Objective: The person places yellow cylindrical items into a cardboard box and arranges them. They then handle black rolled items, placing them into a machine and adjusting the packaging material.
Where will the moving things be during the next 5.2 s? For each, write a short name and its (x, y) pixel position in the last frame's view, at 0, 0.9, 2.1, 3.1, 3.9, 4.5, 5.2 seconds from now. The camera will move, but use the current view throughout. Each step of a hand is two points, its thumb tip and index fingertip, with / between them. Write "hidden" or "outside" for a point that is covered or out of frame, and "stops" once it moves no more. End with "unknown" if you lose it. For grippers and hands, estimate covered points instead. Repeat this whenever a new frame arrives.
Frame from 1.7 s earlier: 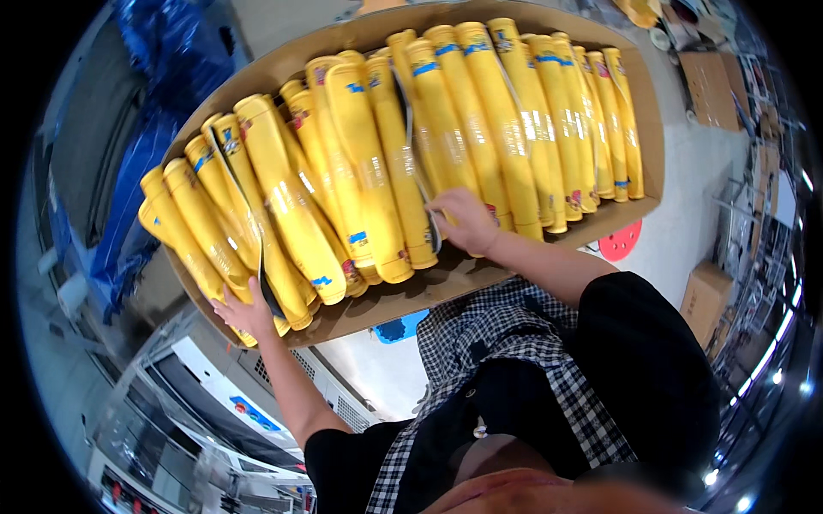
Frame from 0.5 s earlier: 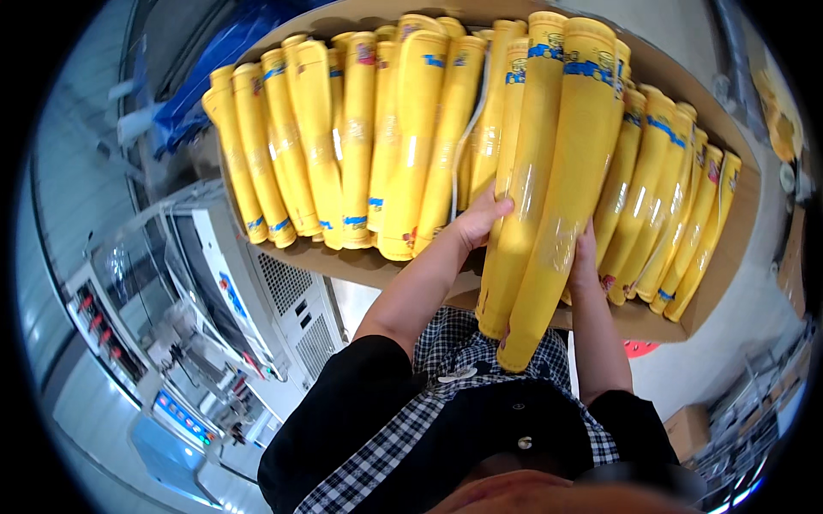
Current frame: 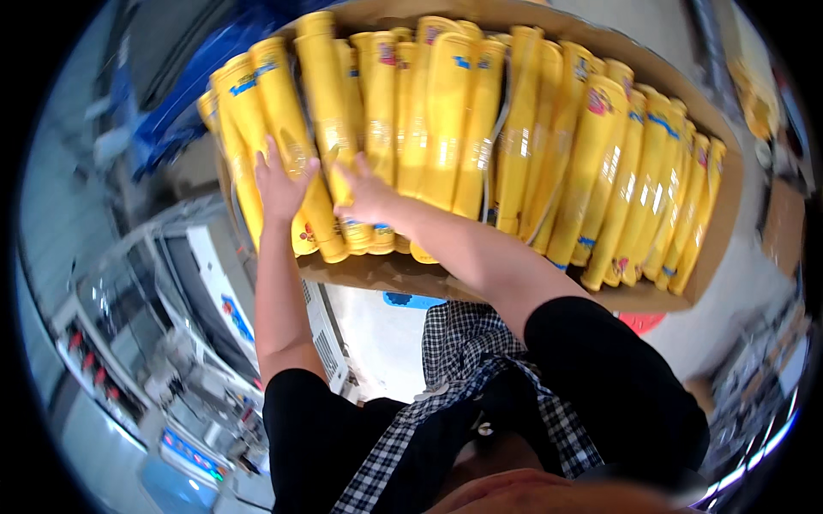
bunch of yellow rolled mats: (289, 154) (348, 136) (348, 136) (348, 136) (348, 136) (348, 136) hidden
bunch of yellow rolled mats: (611, 186) (627, 193) (628, 197) (616, 199) (606, 196) (610, 204) (337, 158)
left hand: (315, 162)/(268, 140) (566, 188)/(539, 164) (591, 174)/(558, 168) (572, 165)/(567, 174) (540, 170)/(545, 180) (544, 190)/(551, 199) (257, 172)/(255, 158)
right hand: (342, 206)/(350, 160) (681, 227)/(694, 227) (647, 203)/(664, 200) (652, 202)/(645, 202) (657, 209)/(638, 203) (666, 232)/(646, 217) (418, 150)/(415, 142)

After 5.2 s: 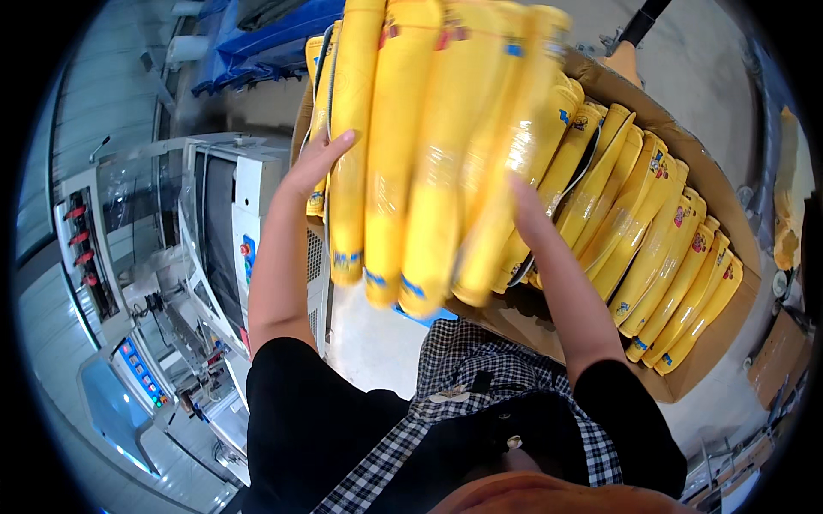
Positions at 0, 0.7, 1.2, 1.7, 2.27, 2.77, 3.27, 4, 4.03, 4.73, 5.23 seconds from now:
bunch of yellow rolled mats: (431, 154) (416, 153) (413, 151) (416, 140) (398, 134) stops
left hand: (347, 133)/(344, 120) (308, 134)/(291, 109) (300, 130)/(294, 127) (471, 240)/(477, 201) (578, 251)/(572, 214) (595, 220)/(577, 197) (607, 219)/(589, 207) (628, 241)/(611, 207) (630, 242)/(612, 208) (626, 240)/(603, 222) (629, 237)/(613, 225)
right hand: (508, 178)/(501, 169) (495, 181)/(528, 159) (521, 186)/(533, 171) (492, 188)/(525, 168) (644, 276)/(661, 281) (678, 305)/(690, 321) (681, 316)/(682, 324) (659, 299)/(679, 286) (656, 301)/(677, 285) (674, 285)/(665, 281) (662, 277)/(664, 279)

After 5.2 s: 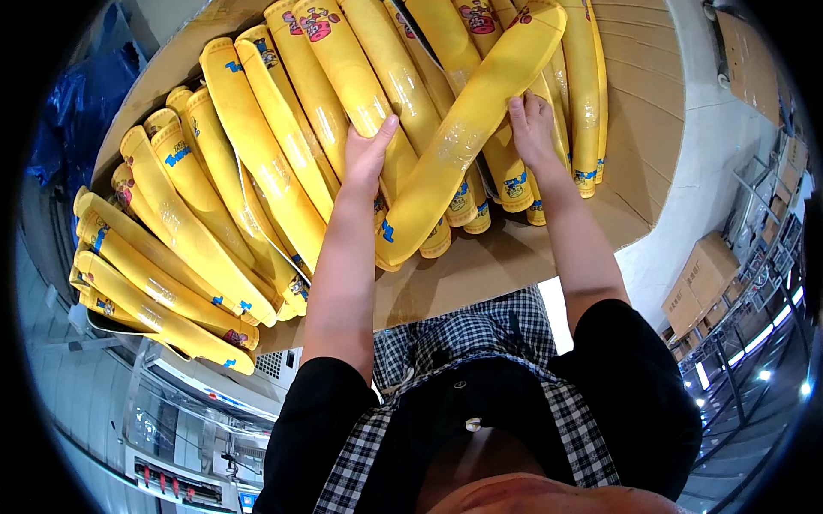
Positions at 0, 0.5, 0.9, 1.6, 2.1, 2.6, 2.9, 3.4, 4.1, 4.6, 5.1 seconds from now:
bunch of yellow rolled mats: (444, 128) (441, 130) (477, 125) (480, 125) (374, 167) (156, 300) (168, 286) (168, 278) stops
bunch of yellow rolled mats: hidden hidden hidden hidden hidden hidden hidden (397, 122) (480, 81) (489, 68) (468, 87)
yellow rolled mat: hidden hidden hidden hidden hidden hidden hidden hidden (392, 90) (416, 103) (400, 111)
left hand: (396, 115)/(379, 112) (407, 125)/(385, 114) (472, 127)/(440, 100) (458, 163)/(443, 135) (339, 351)/(328, 255) (161, 346)/(146, 327) (172, 328)/(144, 321) (185, 349)/(160, 346) (406, 91)/(343, 107) (448, 105)/(406, 91) (401, 79)/(391, 88)
right hand: (508, 101)/(526, 91) (509, 84)/(513, 84) (530, 89)/(513, 89) (541, 115)/(519, 104) (514, 159)/(461, 145) (164, 335)/(140, 302) (188, 317)/(155, 299) (362, 214)/(370, 175) (576, 92)/(600, 75) (541, 120)/(560, 82) (531, 77)/(538, 72)

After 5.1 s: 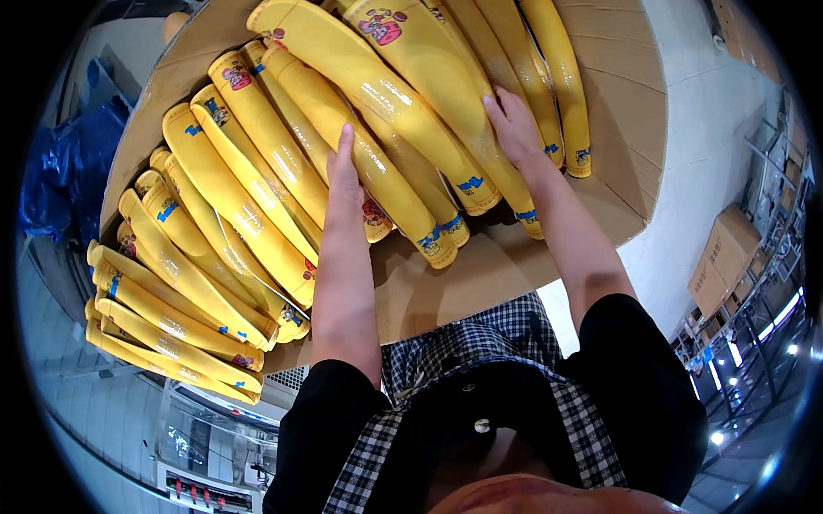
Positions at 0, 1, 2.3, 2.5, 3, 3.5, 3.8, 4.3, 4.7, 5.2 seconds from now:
bunch of yellow rolled mats: (418, 122) (410, 135) (391, 159) (331, 189) (149, 387) (182, 321) (193, 309) (182, 293) (171, 373) (153, 454)
yellow rolled mat: (360, 154) (339, 172) (325, 195) (265, 245) (164, 513) (157, 427) (158, 397) (184, 450) (255, 483) (303, 497)
left hand: (351, 126)/(353, 130) (344, 139)/(350, 133) (364, 177)/(376, 162) (331, 253)/(348, 196) (152, 426)/(139, 380) (153, 362)/(155, 345) (162, 351)/(161, 341) (184, 408)/(178, 403) (266, 459)/(258, 449) (315, 471)/(307, 465)
right hand: (483, 99)/(498, 89) (461, 91)/(466, 90) (447, 159)/(454, 122) (429, 246)/(456, 176) (175, 369)/(178, 326) (206, 268)/(216, 248) (198, 295)/(199, 262) (211, 312)/(200, 269) (196, 347)/(192, 303) (210, 314)/(198, 274)

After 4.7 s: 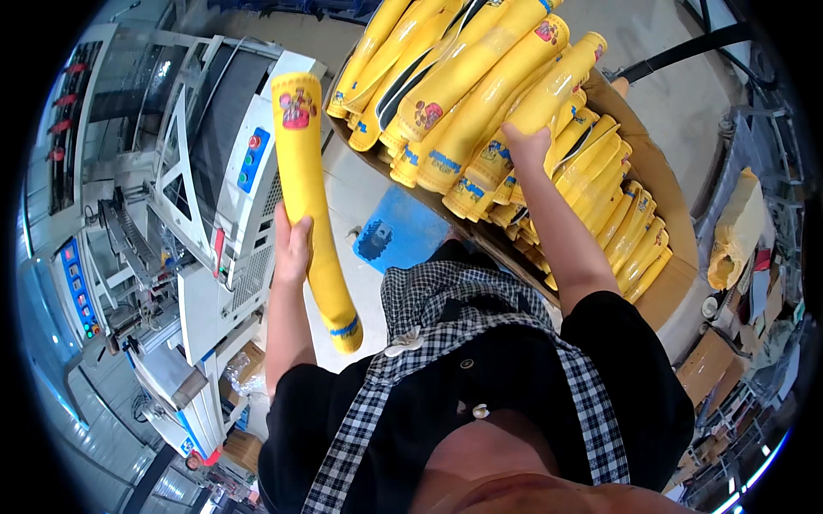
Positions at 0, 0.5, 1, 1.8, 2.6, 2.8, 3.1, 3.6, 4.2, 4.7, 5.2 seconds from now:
bunch of yellow rolled mats: (514, 103) outside stops
yellow rolled mat: (309, 212) (270, 306) (171, 276) (188, 63) (177, 87) (167, 90) stops
yellow rolled mat: hidden hidden (348, 46) (348, 46) (348, 46) (348, 46) (396, 24) outside (189, 74) (190, 103) (215, 41)
left hand: (307, 216)/(300, 195) (297, 297)/(279, 280) (268, 224)/(257, 200) (223, 204)/(220, 194) (231, 181)/(235, 170) (235, 173)/(241, 163) (244, 146)/(251, 139) (265, 123)/(272, 116) (228, 99)/(228, 80) (212, 129)/(212, 109) (215, 145)/(214, 132)
right hand: (497, 123)/(526, 125) (509, 137)/(544, 134) (290, 217)/(267, 191) (259, 24)/(245, 18) (221, 86)/(210, 81) (235, 69)/(230, 57) (403, 7)/outside outside (234, 23)/outside (235, 65)/(219, 68) (261, 15)/(246, 14)

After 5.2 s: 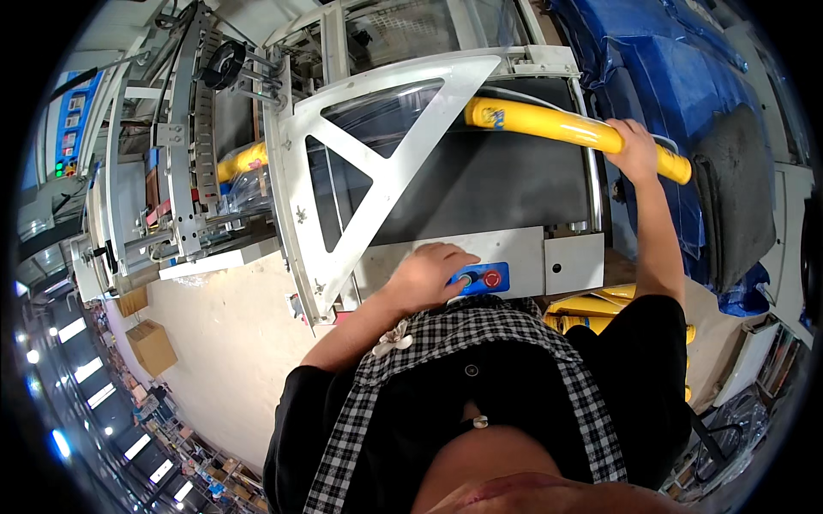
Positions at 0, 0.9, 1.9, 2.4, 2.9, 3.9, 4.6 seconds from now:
yellow rolled mat: (581, 131) (244, 165) stops
yellow rolled mat: hidden (629, 326) (659, 230) (540, 220) (588, 94) (487, 61) (456, 90)
left hand: (465, 278)/(475, 257) (459, 263)/(472, 245) (626, 241)/(642, 210) (543, 198)/(559, 182) (465, 267)/(468, 237) (453, 286)/(449, 259) (462, 280)/(454, 257)
right hand: (610, 145)/(609, 120) (607, 312)/(631, 323) (629, 332)/(628, 290) (555, 217)/(560, 170) (605, 107)/(602, 77) (522, 73)/(506, 44) (484, 50)/(479, 31)

